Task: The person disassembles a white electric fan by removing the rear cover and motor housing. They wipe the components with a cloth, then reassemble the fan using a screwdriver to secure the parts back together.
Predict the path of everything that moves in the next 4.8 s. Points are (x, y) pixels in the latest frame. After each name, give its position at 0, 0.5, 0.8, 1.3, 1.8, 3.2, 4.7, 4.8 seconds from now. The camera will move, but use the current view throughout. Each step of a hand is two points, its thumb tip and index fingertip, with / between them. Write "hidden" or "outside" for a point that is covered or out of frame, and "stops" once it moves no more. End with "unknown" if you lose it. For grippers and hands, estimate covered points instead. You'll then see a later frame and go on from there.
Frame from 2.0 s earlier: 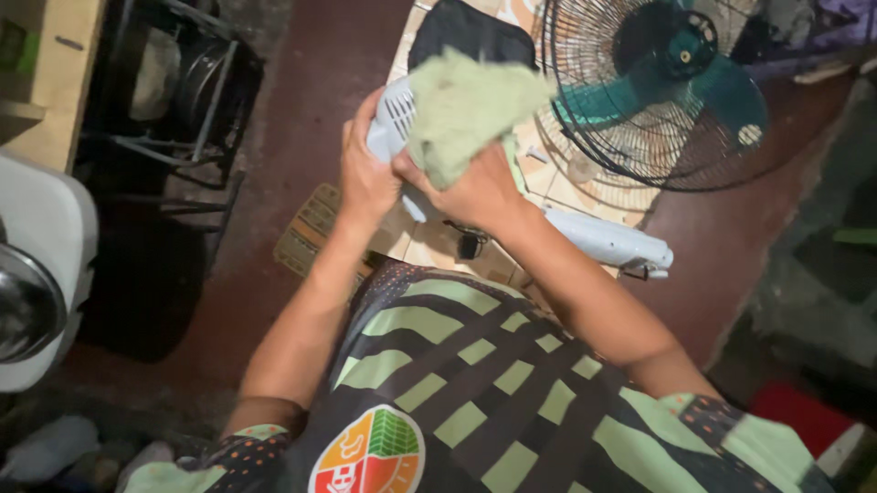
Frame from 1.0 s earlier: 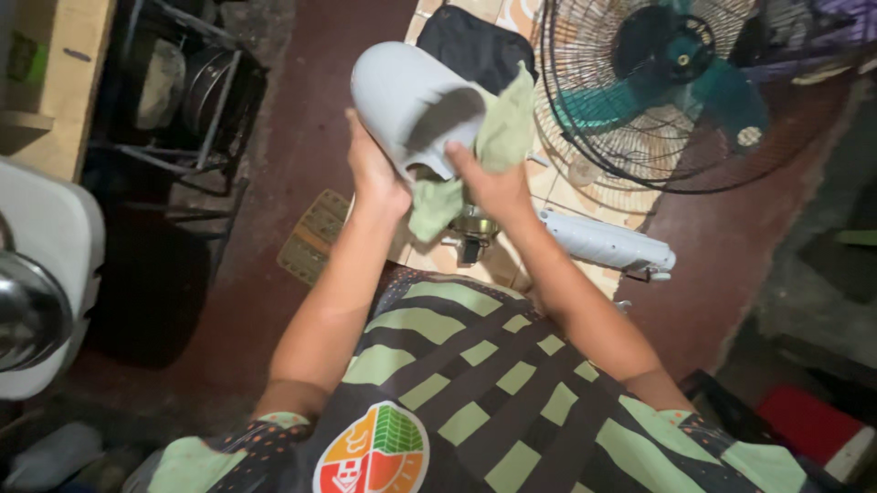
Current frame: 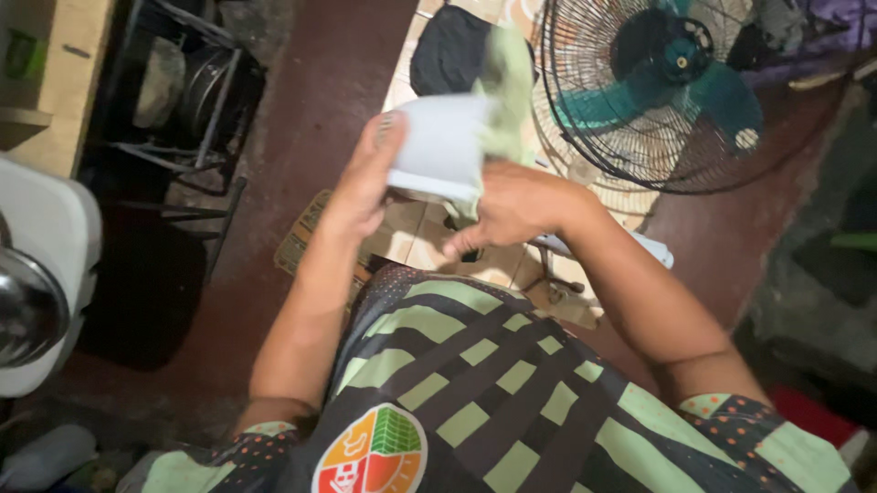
white plastic motor housing: (436, 145) (468, 152) (410, 109) (410, 105) (424, 132) (414, 107) (385, 186) (400, 191)
light green cloth: (504, 96) (543, 171) (512, 182) (483, 94) (526, 123) (467, 114) (555, 99) (559, 108)
left hand: (408, 122)/(414, 109) (430, 130)/(421, 98) (376, 101)/(349, 86) (419, 117)/(359, 89) (424, 126)/(361, 100) (369, 100)/(373, 98) (407, 231)/(354, 156) (426, 231)/(373, 166)
right hand: (456, 255)/(437, 188) (444, 228)/(436, 180) (493, 164)/(487, 139) (423, 133)/(442, 131) (591, 102)/(581, 62) (467, 144)/(474, 104) (572, 46)/(569, 48) (585, 62)/(581, 58)

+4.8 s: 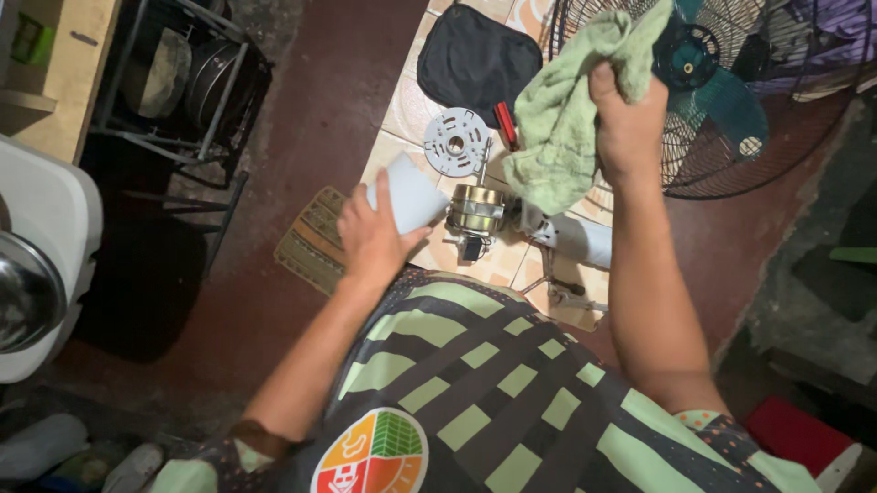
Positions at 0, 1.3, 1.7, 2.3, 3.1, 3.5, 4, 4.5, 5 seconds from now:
white plastic motor housing: (410, 194) (436, 224) stops
light green cloth: (569, 112) (512, 124) (472, 64) (449, 58) (516, 98) (486, 123) (562, 158) (504, 191) (508, 210)
round white perforated cover plate: (456, 142) (464, 78) (439, 73) (454, 74) (472, 75) (480, 65) (466, 127) (475, 125) (472, 140)
left hand: (430, 232)/(379, 166) (456, 77)/(462, 76) (441, 69)/(453, 61) (438, 93)/(431, 62) (451, 60)/(453, 22) (459, 52)/(487, 54) (474, 115)/(459, 77) (486, 119)/(468, 81) (480, 119)/(469, 92)
right hand: (597, 67)/(591, 63) (508, 142)/(514, 110) (472, 86)/(471, 34) (489, 119)/(476, 58) (550, 92)/(500, 71) (482, 127)/(479, 127) (579, 142)/(571, 125) (526, 176)/(520, 169) (526, 196)/(521, 188)

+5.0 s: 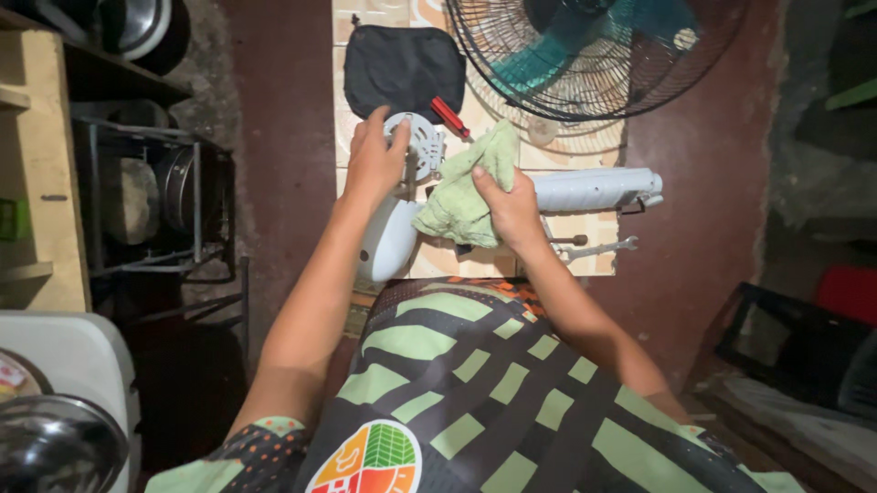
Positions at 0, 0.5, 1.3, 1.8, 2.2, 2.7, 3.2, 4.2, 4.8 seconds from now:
light green cloth: (469, 192) (515, 173) (507, 194) (509, 193) (518, 192) (524, 196) (518, 195) (441, 189) (479, 186)
round white perforated cover plate: (415, 145) (397, 145) (397, 145) (397, 145) (397, 145) (397, 145) (374, 138) stops
fan motor with white neck column: (548, 192) (548, 192) (548, 192) (439, 212) (438, 222) (441, 229) (452, 232) (539, 194) (423, 232)
left hand: (405, 126)/(385, 107) (449, 165)/(449, 156) (431, 229)/(418, 230) (438, 210)/(426, 220) (457, 220)/(438, 224) (431, 230)/(415, 227) (426, 174)/(402, 169) (462, 210)/(446, 192) (485, 211)/(429, 198)
right hand: (477, 171)/(471, 166) (518, 155)/(520, 134) (514, 193)/(504, 165) (533, 209)/(517, 169) (546, 200)/(523, 164) (551, 202)/(525, 170) (548, 203)/(520, 169) (456, 212)/(433, 187) (440, 181)/(437, 171)

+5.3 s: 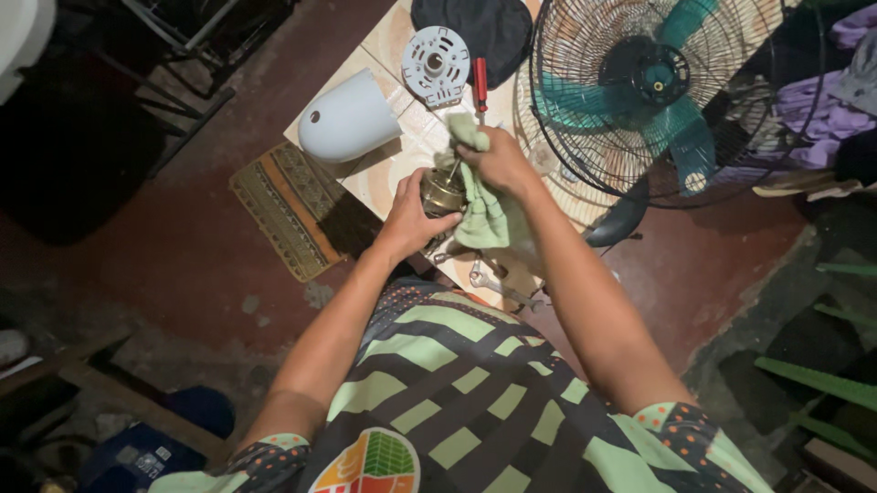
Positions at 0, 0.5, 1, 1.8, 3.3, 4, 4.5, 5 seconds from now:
light green cloth: (480, 199) (482, 203) (417, 185) (423, 201) (415, 241) (418, 260) (461, 211) (471, 240)
fan motor with white neck column: (444, 193) (443, 192) (536, 249) (486, 220) (498, 230) (508, 229) (518, 236) (518, 200)
left hand: (456, 219)/(423, 166) (459, 218)/(419, 160) (446, 208)/(433, 174) (441, 220)/(441, 186) (441, 158)/(463, 167) (434, 153)/(472, 171) (471, 217)/(489, 235) (514, 293)/(505, 266)
right hand: (461, 153)/(465, 146) (448, 184)/(449, 172) (403, 205)/(407, 164) (486, 240)/(494, 187) (501, 243)/(497, 197) (490, 250)/(500, 191) (503, 229)/(497, 196) (496, 188)/(508, 135)

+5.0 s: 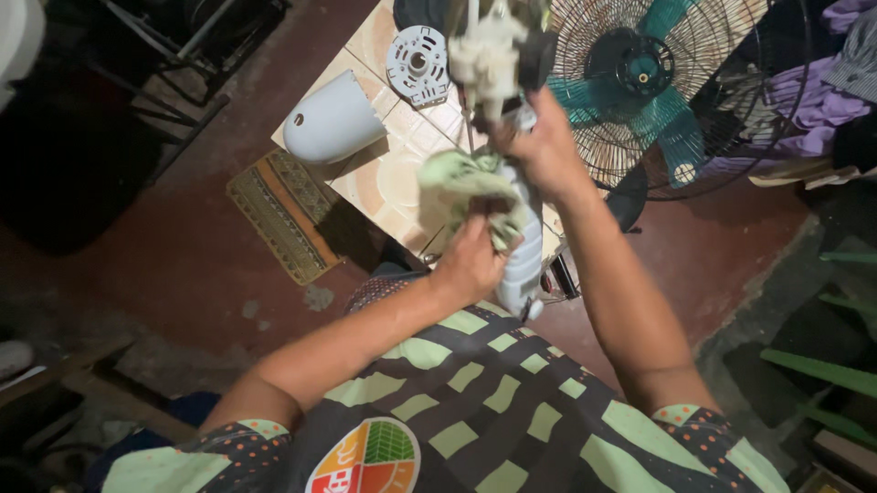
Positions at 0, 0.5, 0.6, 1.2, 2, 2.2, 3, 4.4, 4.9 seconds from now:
light green cloth: (470, 194) (465, 241) (464, 240) (503, 196) (454, 112) (473, 105) (489, 90) stops
fan motor with white neck column: (513, 144) (517, 138) (522, 134) (535, 132) (561, 133) (578, 148) (506, 196) (468, 185) (470, 186)
left hand: (515, 244)/(505, 221) (498, 171)/(510, 159) (505, 216)/(506, 148) (542, 219)/(517, 189) (460, 139)/(436, 107) (506, 116)/(479, 75) (482, 175)/(499, 176) (432, 180)/(444, 173) (435, 187)/(444, 188)
right hand: (491, 127)/(499, 80) (524, 104)/(514, 61) (532, 102)/(487, 73) (549, 93)/(499, 64) (561, 121)/(546, 88) (570, 137)/(545, 118) (497, 188)/(481, 199) (500, 209)/(491, 171) (500, 209)/(492, 171)

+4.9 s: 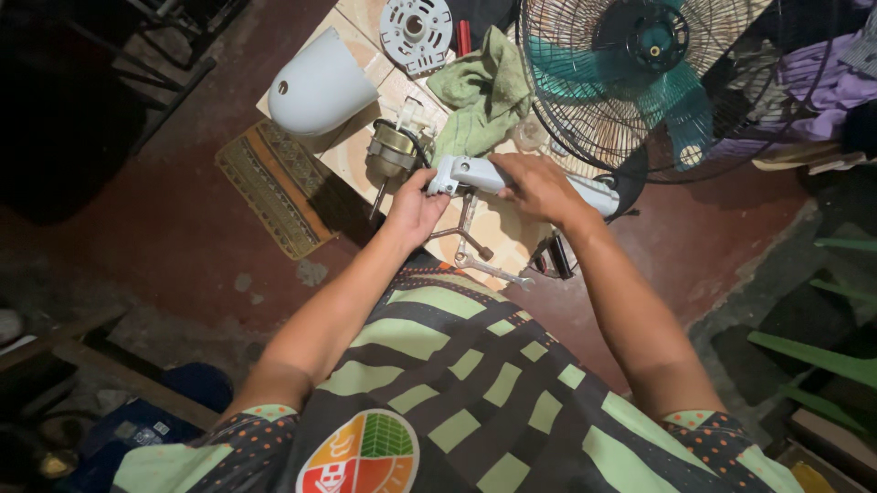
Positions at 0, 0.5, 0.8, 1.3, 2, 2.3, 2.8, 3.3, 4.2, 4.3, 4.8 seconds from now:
light green cloth: (481, 95) (481, 95) (481, 95) (481, 95) (481, 95) (481, 95) (481, 95) (481, 95) (507, 75) (515, 69) outside
fan motor with white neck column: (469, 173) (472, 160) (486, 154) stops
Y-shaped socket wrench: (459, 230) (459, 230) (466, 212) (470, 215) (486, 123) outside outside outside outside outside hidden
red-handled screwdriver: (463, 41) (463, 41) (463, 41) (463, 41) (463, 41) (463, 41) (485, 25) (508, 9) (531, 120) (520, 134) (515, 146)
left hand: (431, 170)/(441, 170) (425, 172)/(436, 175) (435, 201)/(435, 203) (449, 217)/(442, 205) (471, 141)/(470, 124) (436, 20)/(442, 2) outside outside (490, 117)/(482, 74) (500, 108)/(485, 81) (502, 16)/outside
right hand: (499, 196)/(492, 155) (504, 183)/(501, 142) (516, 210)/(512, 196) (485, 230)/(490, 222) (511, 132)/(514, 125) (513, 28)/(512, 18) (462, 42)/(478, 25) (490, 58)/(507, 40) (512, 139)/(526, 130) (504, 157)/(515, 142) (497, 174)/(501, 142)

